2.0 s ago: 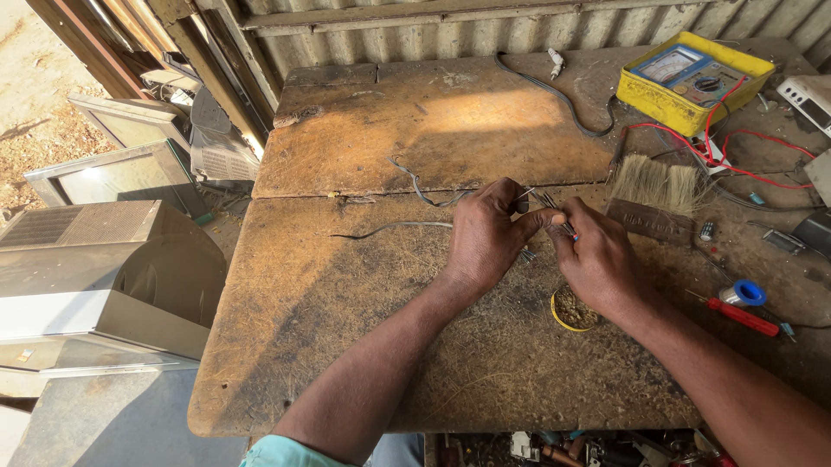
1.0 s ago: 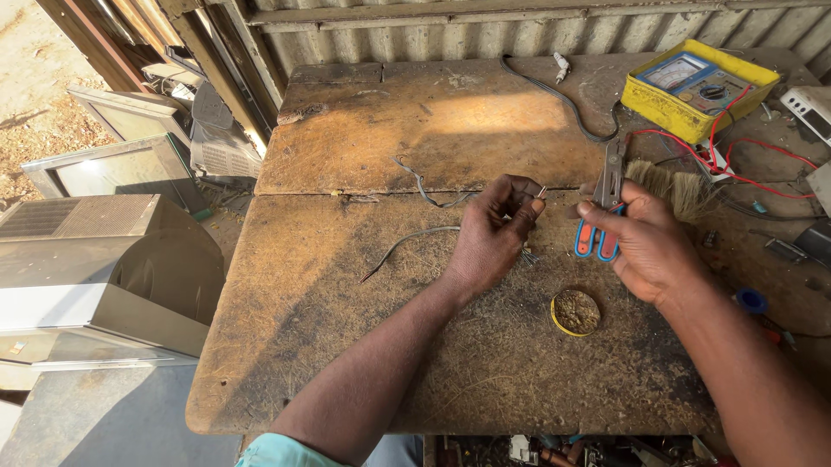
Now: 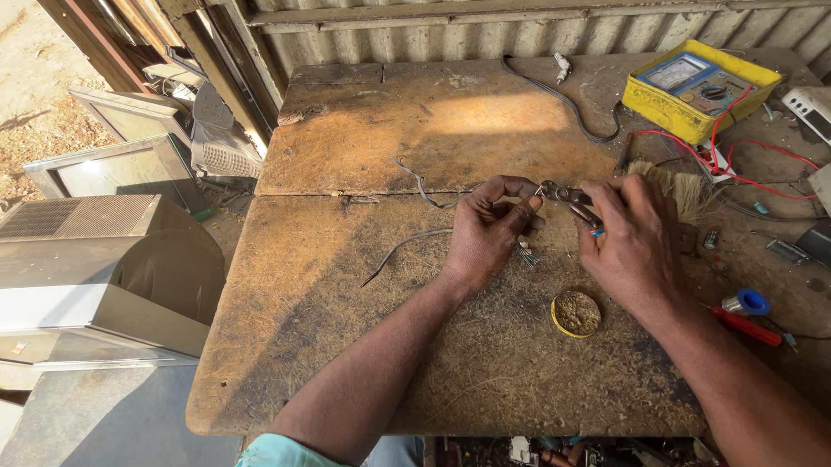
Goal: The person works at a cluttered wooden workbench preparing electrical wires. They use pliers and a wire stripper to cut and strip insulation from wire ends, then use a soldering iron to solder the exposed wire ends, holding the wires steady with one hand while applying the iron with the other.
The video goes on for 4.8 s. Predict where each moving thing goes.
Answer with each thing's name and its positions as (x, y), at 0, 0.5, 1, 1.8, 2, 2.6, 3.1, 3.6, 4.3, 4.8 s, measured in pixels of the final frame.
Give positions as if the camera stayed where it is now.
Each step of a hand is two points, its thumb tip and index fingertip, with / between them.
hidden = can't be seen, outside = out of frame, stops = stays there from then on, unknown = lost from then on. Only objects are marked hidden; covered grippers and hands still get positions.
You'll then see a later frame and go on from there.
red and blue wire stripper: (580, 210) (580, 212) (580, 213) (577, 217) (573, 219) (598, 200) (603, 201) (609, 188) (598, 205) (579, 207)
left hand: (536, 202)/(538, 194) (536, 203)/(537, 195) (536, 201)/(538, 197) (545, 205)/(537, 201) (569, 226)/(531, 210) (552, 206)/(521, 224) (538, 199)/(544, 198) (533, 192)/(538, 190) stops
right hand: (584, 224)/(585, 186) (583, 225)/(582, 189) (581, 221)/(585, 203) (582, 228)/(586, 212) (568, 226)/(582, 220) (581, 213)/(589, 237) (595, 194)/(584, 191) (585, 205)/(592, 196) (591, 212)/(595, 190) (580, 220)/(578, 187)

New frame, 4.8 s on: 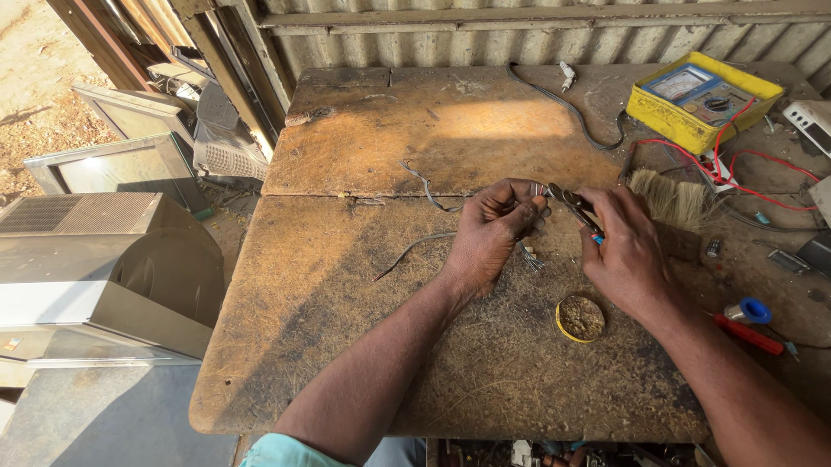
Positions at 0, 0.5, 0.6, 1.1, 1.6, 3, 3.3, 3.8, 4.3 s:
grey cable with stripped ends: (445, 235) (445, 235) (445, 234) (442, 236) (509, 201) (458, 230) (460, 231) (459, 230) (452, 231)
red and blue wire stripper: (583, 214) (584, 217) (584, 218) (582, 219) (604, 221) (593, 229) stops
left hand: (538, 201)/(543, 198) (539, 202)/(545, 204) (538, 201)/(545, 204) (535, 200)/(543, 203) (544, 226)/(504, 225) (559, 228)/(562, 221) (561, 233)/(562, 226) (560, 234)/(560, 227) (553, 226)/(554, 223)
right hand: (583, 226)/(582, 194) (586, 232)/(585, 200) (584, 233)/(585, 204) (569, 226)/(583, 218) (549, 237)/(565, 231) (590, 210)/(598, 183) (576, 225)/(574, 207) (579, 223)/(579, 218) (577, 231)/(578, 227)

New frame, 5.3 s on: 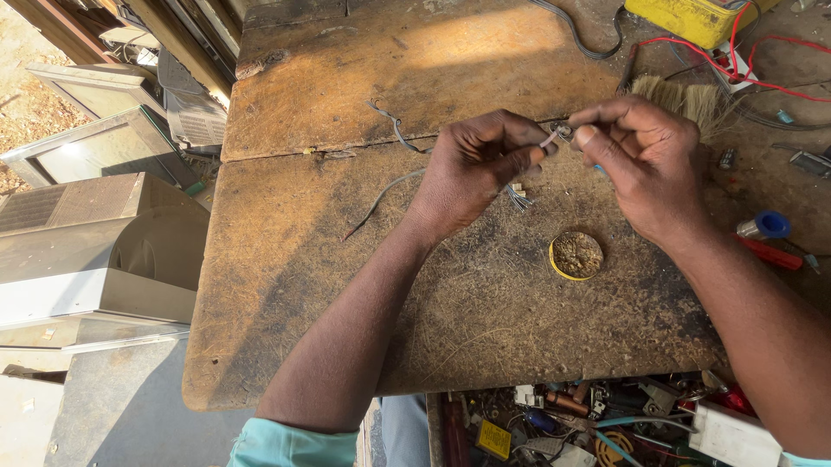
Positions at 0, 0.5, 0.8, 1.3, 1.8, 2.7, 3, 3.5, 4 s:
grey cable with stripped ends: (417, 173) (397, 180) (416, 161) (444, 160) (455, 166) (454, 165) (456, 163) (450, 165) (441, 164)
round yellow flux tin: (575, 254) (575, 254) (575, 254) (575, 254) (577, 251) (589, 242) (589, 244) (596, 236) (582, 261)
left hand: (536, 154)/(541, 144) (516, 145)/(520, 134) (526, 167)/(535, 157) (559, 215)/(566, 210) (567, 223)/(568, 216) (555, 234)/(552, 229) (558, 237)/(557, 232) (546, 232)/(552, 224) (537, 233)/(544, 228)
right hand: (582, 136)/(579, 126) (588, 133)/(597, 122) (588, 129)/(596, 112) (645, 168)/(669, 137) (579, 270)/(601, 228) (586, 263)/(610, 205) (583, 267)/(609, 212) (572, 259)/(615, 208) (681, 214)/(724, 179)

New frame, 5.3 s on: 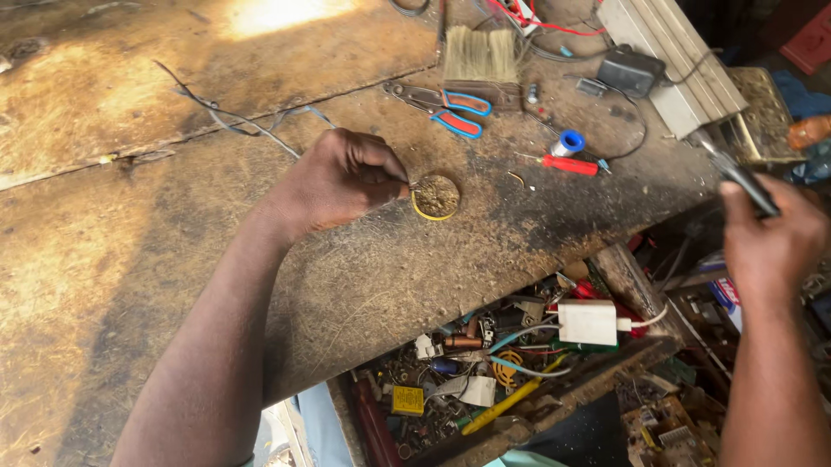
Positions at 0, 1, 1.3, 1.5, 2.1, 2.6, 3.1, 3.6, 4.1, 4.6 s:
grey cable with stripped ends: (283, 145) (333, 149) (340, 147) stops
soldering iron: (735, 173) (627, 199) (610, 184) (594, 184) (587, 188) stops
left hand: (398, 195)/(407, 190) (454, 208)/(461, 202) (462, 206)/(465, 200) stops
right hand: (732, 197)/(749, 187) (688, 195)/(664, 199) (675, 179)/(656, 187) (663, 171)/(642, 182) (657, 173)/(637, 187) stops

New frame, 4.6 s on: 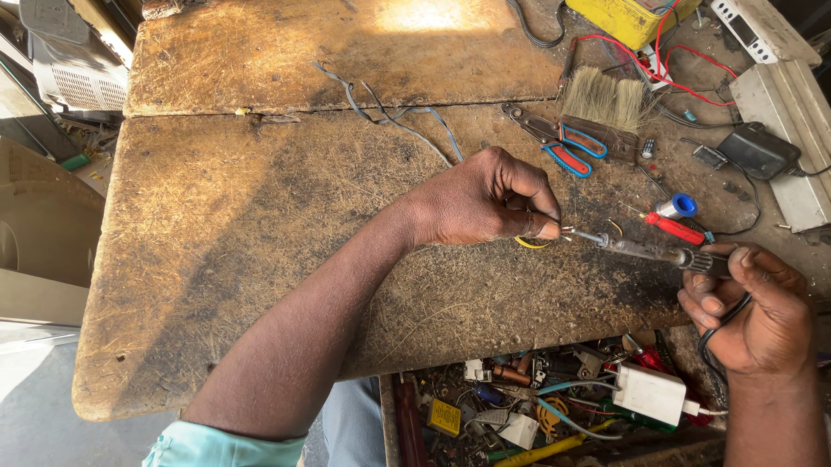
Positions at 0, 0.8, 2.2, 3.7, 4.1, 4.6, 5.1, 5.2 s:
grey cable with stripped ends: (443, 156) (443, 156) (443, 157) (441, 156) (442, 158) (471, 210) (454, 185) (448, 184)
soldering iron: (675, 257) (673, 259) (674, 261) (685, 254) (681, 255) (671, 238) (640, 222) (634, 223)
left hand: (551, 238)/(552, 233) (552, 239)/(553, 235) (549, 238)/(552, 234) (552, 237)/(552, 231) (547, 241)/(548, 236) (525, 174)/(533, 165) (379, 185)/(368, 150) (355, 174)/(361, 146)
right hand: (747, 263)/(721, 269) (746, 261)/(719, 270) (744, 268)/(720, 274) (755, 263)/(728, 266) (751, 264)/(729, 267) (716, 264)/(710, 271) (704, 238)/(691, 253) (692, 235)/(684, 250)

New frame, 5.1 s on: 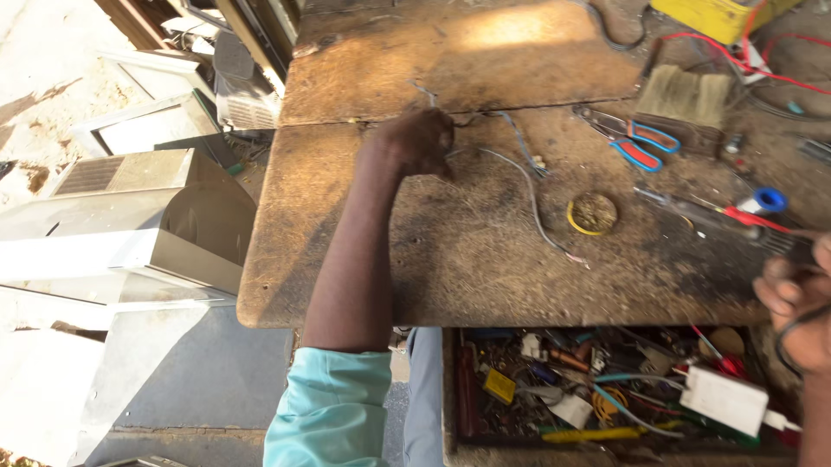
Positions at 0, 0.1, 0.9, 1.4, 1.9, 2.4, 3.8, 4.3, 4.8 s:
grey cable with stripped ends: (531, 185) (526, 185) (362, 52) (425, 141) (418, 213) (441, 202) (428, 233) (473, 189) (478, 200)
soldering iron: (747, 230) (738, 230) (712, 215) (722, 225) (736, 252) (742, 264) (734, 253) (781, 230) (767, 230)
left hand: (460, 183)/(452, 153) (440, 174)/(447, 150) outside (553, 176)/(561, 173) (564, 197)/(571, 191) (561, 209)/(572, 213) (593, 199)/(607, 193) (604, 192)/(616, 195) (608, 180)/(616, 181)
right hand: outside/(814, 267) (816, 246)/(803, 262) (786, 234)/(773, 246) (802, 243)/(782, 257) (829, 272)/(799, 282) outside/(809, 293) (828, 277)/(810, 285) outside outside

